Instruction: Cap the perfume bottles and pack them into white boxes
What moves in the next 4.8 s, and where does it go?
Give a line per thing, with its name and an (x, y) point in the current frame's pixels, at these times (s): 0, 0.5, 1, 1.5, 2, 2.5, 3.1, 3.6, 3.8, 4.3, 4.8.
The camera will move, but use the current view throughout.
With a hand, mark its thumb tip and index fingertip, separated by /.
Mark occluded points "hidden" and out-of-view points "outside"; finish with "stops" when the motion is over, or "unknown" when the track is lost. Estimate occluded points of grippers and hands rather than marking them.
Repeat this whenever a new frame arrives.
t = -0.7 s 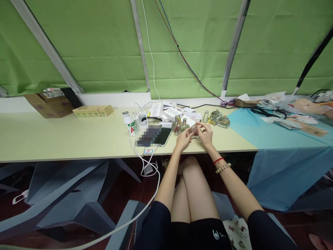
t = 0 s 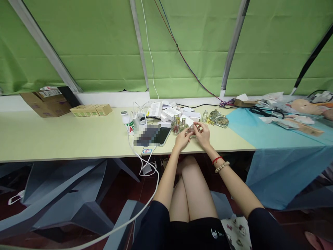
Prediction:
gold bottle cap: hidden hidden hidden hidden hidden hidden (209, 122) (210, 121) (209, 122) (209, 122) (200, 122)
right hand: (195, 126)/(194, 123) (196, 126)/(194, 123) (196, 125)/(195, 124) (196, 126)/(197, 122) (196, 125)/(196, 123) (207, 126)/(205, 122) (209, 127)/(211, 121) (208, 126)/(212, 122) (208, 126)/(209, 123) (207, 124)/(209, 120) (201, 121)/(200, 119)

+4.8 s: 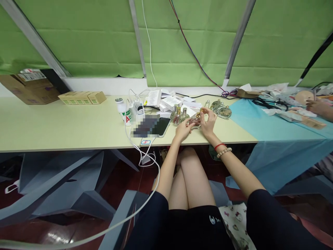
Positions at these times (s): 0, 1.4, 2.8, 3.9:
pink-tinted glass perfume bottle: (195, 122) (193, 123) (189, 119) (187, 118)
gold bottle cap: (201, 112) (196, 114) (190, 110) (189, 112)
left hand: (195, 124)/(192, 119) (192, 124)/(192, 121) (192, 125)/(192, 132) (191, 123)/(191, 131)
right hand: (203, 112)/(202, 109) (190, 119)/(194, 111) (188, 119)/(189, 110) (210, 116)/(209, 114)

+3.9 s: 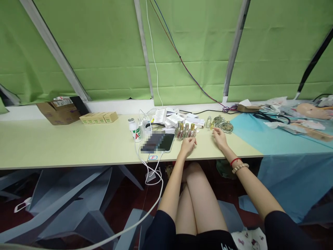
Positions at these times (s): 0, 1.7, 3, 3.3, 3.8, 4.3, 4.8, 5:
yellow-tinted glass perfume bottle: (226, 127) (205, 133) (202, 136) (200, 135) (199, 134) (199, 131) stops
gold spray nozzle: (212, 126) (212, 126) (212, 126) (212, 126) (209, 125) (199, 115) (199, 116) (198, 119)
left hand: (196, 138)/(196, 145) (196, 138)/(198, 140) (198, 139)/(196, 132) (197, 141)/(195, 131) (196, 143)/(194, 133) (196, 143)/(197, 133) (200, 146)/(203, 141) (199, 145)/(202, 141)
right hand: (214, 130)/(213, 128) (213, 130)/(212, 135) (210, 136)/(207, 133) (211, 132)/(210, 128) (209, 130)/(208, 131) (200, 115)/(197, 119) (201, 122)/(198, 124) (201, 126)/(198, 127)

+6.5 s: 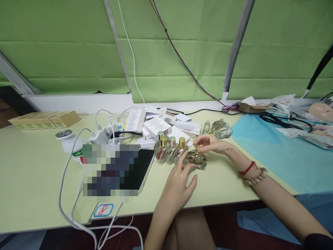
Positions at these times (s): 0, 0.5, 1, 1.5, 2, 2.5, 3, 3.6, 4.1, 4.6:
gold bottle cap: hidden hidden hidden hidden hidden (212, 134) (210, 136) (198, 146) (198, 150) (199, 151)
right hand: (200, 152)/(193, 146) (200, 151)/(191, 146) (200, 152)/(190, 145) (206, 123)/(201, 129) (211, 134)/(211, 134) (211, 137)/(211, 134) (201, 128)/(202, 131) (204, 142)/(195, 142) (200, 146)/(192, 145) (198, 145)/(194, 147)

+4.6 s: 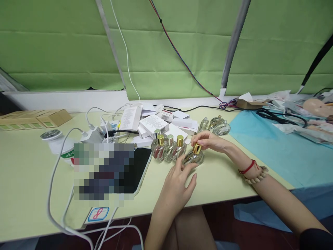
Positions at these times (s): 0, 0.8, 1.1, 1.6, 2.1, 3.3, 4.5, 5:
yellow-tinted glass perfume bottle: (194, 158) (193, 158) (193, 158) (194, 158) (194, 159) (193, 155) (184, 159) (182, 159)
gold bottle cap: (197, 149) (196, 148) (196, 149) (197, 149) (197, 150) (193, 145) (186, 147) (186, 147)
left hand: (192, 176)/(197, 167) (192, 175)/(197, 167) (192, 175)/(197, 167) (192, 175)/(196, 167) (193, 175)/(197, 166) (192, 173)/(197, 162) (184, 165)/(170, 146) (182, 165)/(170, 145)
right hand: (196, 143)/(192, 145) (197, 144)/(191, 144) (196, 145)/(188, 145) (199, 145)/(192, 146) (198, 147)/(192, 147) (196, 150)/(186, 141) (190, 163)/(179, 142) (190, 163)/(183, 147)

